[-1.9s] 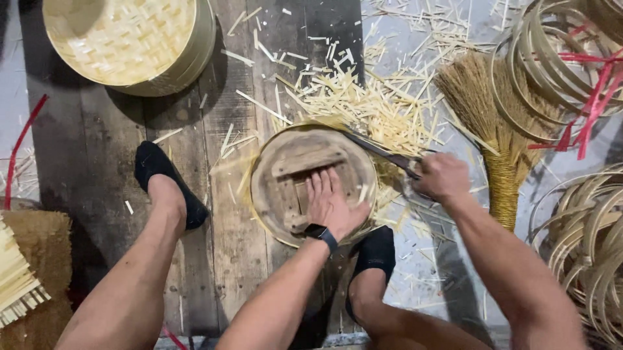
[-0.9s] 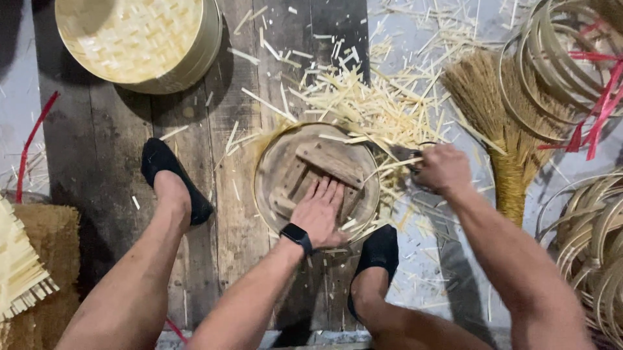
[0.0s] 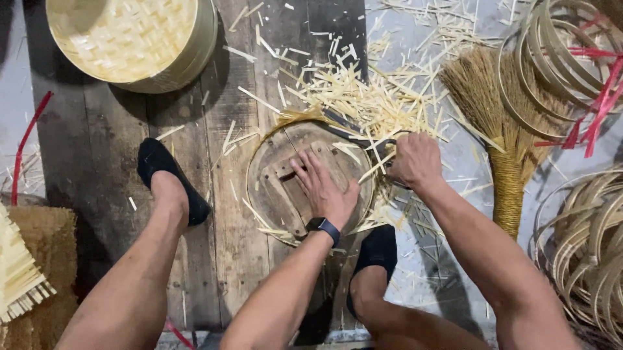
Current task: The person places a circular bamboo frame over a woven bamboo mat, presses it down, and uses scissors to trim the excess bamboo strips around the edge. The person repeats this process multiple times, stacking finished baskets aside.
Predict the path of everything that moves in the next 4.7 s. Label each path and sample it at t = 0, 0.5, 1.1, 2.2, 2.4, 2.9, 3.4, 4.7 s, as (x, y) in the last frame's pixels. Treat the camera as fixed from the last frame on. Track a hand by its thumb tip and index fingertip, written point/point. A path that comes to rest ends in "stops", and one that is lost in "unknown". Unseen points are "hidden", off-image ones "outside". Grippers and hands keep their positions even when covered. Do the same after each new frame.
large black scissors: (375, 143) (370, 145) (382, 151) (375, 155) (383, 160) (376, 153) (427, 149) (429, 149)
round wooden mold with handle frame: (310, 182) (309, 190) (310, 188) (308, 194) (310, 195) (310, 195) (317, 202) (318, 191)
round woven bamboo basket: (310, 182) (309, 190) (309, 189) (307, 195) (309, 195) (307, 196) (317, 201) (313, 194)
left hand: (353, 187)/(309, 154) (346, 206)/(319, 158) (329, 225)/(328, 173) (344, 217)/(317, 178) (344, 222)/(321, 181) (344, 224)/(320, 182) (333, 128)/(329, 133) (262, 191)/(256, 190)
right hand: (395, 164)/(409, 155) (389, 154)/(402, 150) (405, 160)/(415, 161) (397, 167)/(406, 165) (400, 177)/(409, 171) (388, 165)/(407, 171) (415, 182)/(434, 171) (370, 210)/(374, 209)

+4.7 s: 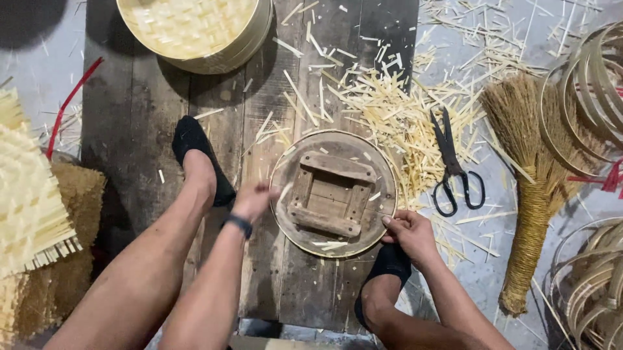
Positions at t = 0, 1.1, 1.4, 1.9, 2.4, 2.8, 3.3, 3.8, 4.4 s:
round wooden mold with handle frame: (334, 192) (356, 159) (390, 162) (382, 182) (366, 175) (352, 170) stops
round woven bamboo basket: (334, 193) (349, 160) (372, 146) (310, 133) (343, 158) (338, 99) outside (198, 1) (198, 1)
square woven bamboo mat: (24, 199) (24, 199) (24, 199) (24, 199) (24, 199) (24, 199) (24, 199) (24, 199) outside
left hand: (281, 184)/(275, 182) (325, 211)/(313, 205) (339, 197)/(321, 159) (229, 85)/(231, 124) (399, 191)/(381, 160) (304, 168)/(312, 164) (202, 63)/(215, 54) (193, 75)/(182, 43) outside
right hand: (386, 218)/(389, 218) (347, 197)/(361, 166) (417, 177)/(407, 152) (427, 205)/(400, 188) (397, 223)/(379, 234) (402, 228)/(386, 233) (398, 226)/(384, 235) (403, 222)/(391, 231) (406, 216)/(393, 223)

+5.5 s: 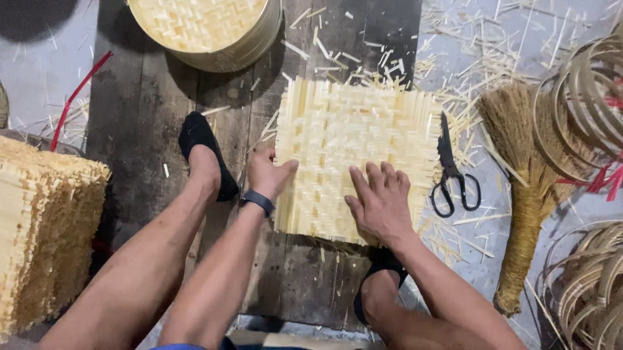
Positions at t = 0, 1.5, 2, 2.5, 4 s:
square woven bamboo mat: (355, 160) (332, 158) (337, 161) (347, 152) (357, 159)
thin bamboo hoop: hidden hidden outside (573, 160) (454, 80)
bunch of bamboo hoops: (584, 117) (591, 115) (536, 166) stops
left hand: (294, 163)/(283, 159) (285, 156)/(274, 148) (286, 156)/(276, 148) (294, 158)/(279, 151) (339, 93)/(359, 90)
right hand: (346, 199)/(354, 170) (541, 160)/(545, 159) outside (549, 228)/(536, 213) (553, 177)/(527, 163)

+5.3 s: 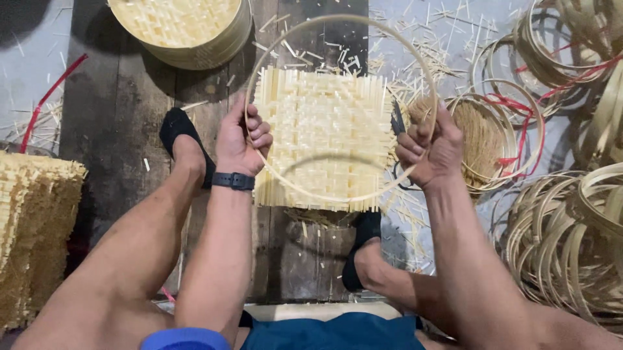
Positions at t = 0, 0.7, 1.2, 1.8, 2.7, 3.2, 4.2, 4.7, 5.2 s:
round wooden mold with handle frame: hidden hidden hidden hidden hidden hidden hidden (325, 102) (321, 143)
square woven bamboo mat: (323, 138) (323, 138) (323, 138) (323, 138) (334, 125) (326, 130) (313, 126) (323, 115) (322, 144)
thin bamboo hoop: (341, 109) (318, 138) (315, 137) (316, 145) (331, 134) (325, 137) (313, 130) (323, 112) (322, 144)
left hand: (234, 90)/(246, 106) (252, 130)/(250, 125) (252, 142)/(250, 132) (256, 148)/(255, 140) (328, 82)/(329, 73) (325, 77)/(317, 89) (239, 114)/(238, 127) (221, 102)/(236, 100) (290, 135)/(256, 121)
right hand: (446, 98)/(429, 129) (381, 134)/(383, 130) (374, 139)/(379, 133) (374, 142)/(380, 140) (299, 196)/(305, 159) (344, 77)/(345, 73) (387, 133)/(384, 131) (413, 123)/(384, 128) (368, 130)/(381, 112)

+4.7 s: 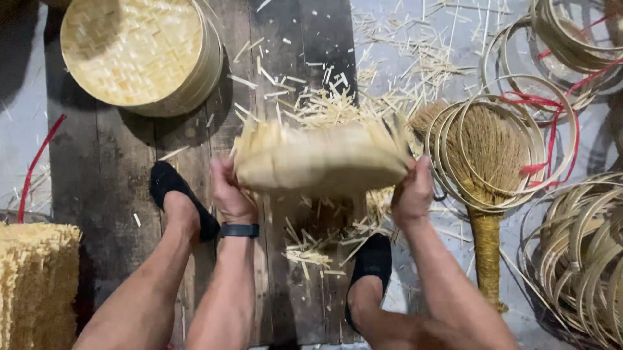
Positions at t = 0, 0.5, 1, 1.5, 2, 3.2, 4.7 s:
large black scissors: (410, 162) (410, 162) (410, 162) (421, 165) (423, 167) (380, 161) (388, 161)
round wooden mold with handle frame: (321, 146) (322, 190) (321, 201) (331, 200) (329, 200) (316, 196) (314, 198)
square woven bamboo mat: (319, 160) (322, 192) (322, 203) (333, 202) (331, 202) (316, 197) (314, 197)
thin bamboo hoop: (319, 157) (322, 192) (321, 203) (331, 202) (329, 202) (316, 197) (314, 197)
left hand: (212, 162)/(230, 153) (290, 181)/(253, 171) (305, 210)/(290, 183) (344, 162)/(344, 140) (349, 154)/(331, 133) (354, 210)/(328, 164) (351, 216)/(326, 178)
right hand: (424, 159)/(392, 163) (371, 173)/(384, 151) (337, 187)/(335, 159) (407, 199)/(429, 181) (420, 194)/(450, 176) (396, 180)/(412, 172) (403, 169)/(420, 170)

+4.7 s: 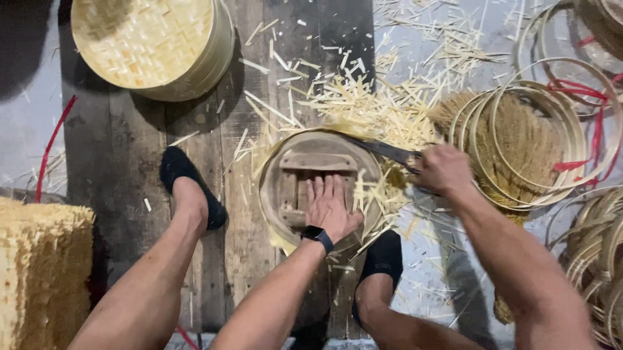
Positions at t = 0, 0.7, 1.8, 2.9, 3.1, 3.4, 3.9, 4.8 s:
large black scissors: (399, 156) (402, 161) (384, 153) (382, 157) (398, 163) (376, 155) (383, 155) (424, 142)
left hand: (357, 211)/(333, 172) (335, 240)/(341, 191) (354, 216)/(336, 165) (367, 200)/(330, 172) (362, 213)/(336, 175) (360, 221)/(337, 181) (350, 233)/(343, 187) (349, 225)/(340, 201)
right hand: (415, 164)/(433, 166) (418, 169)/(438, 166) (391, 176)/(419, 170) (389, 177)/(416, 169) (416, 179)/(429, 180) (393, 174)/(414, 171) (388, 173)/(417, 166) (429, 167)/(447, 168)

